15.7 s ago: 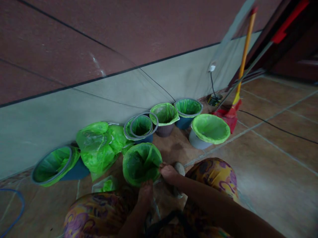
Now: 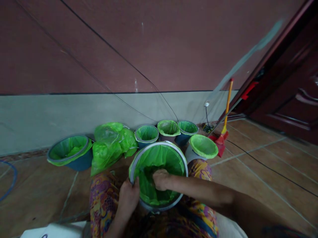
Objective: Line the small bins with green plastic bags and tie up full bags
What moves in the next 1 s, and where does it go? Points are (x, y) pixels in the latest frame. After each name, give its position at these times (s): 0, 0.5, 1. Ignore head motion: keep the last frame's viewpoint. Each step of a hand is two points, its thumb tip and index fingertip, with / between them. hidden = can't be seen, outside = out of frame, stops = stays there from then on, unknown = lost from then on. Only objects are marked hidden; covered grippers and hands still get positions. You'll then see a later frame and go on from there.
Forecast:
small round waste bin: (159, 178) (154, 183) (153, 166)
grey bin rim ring: (159, 177) (154, 181) (153, 165)
green plastic bin liner: (159, 176) (154, 181) (152, 164)
left hand: (136, 178)/(139, 183) (137, 163)/(134, 169) unknown
right hand: (154, 187)/(153, 185) (162, 153)/(163, 154) (172, 155)/(172, 161)

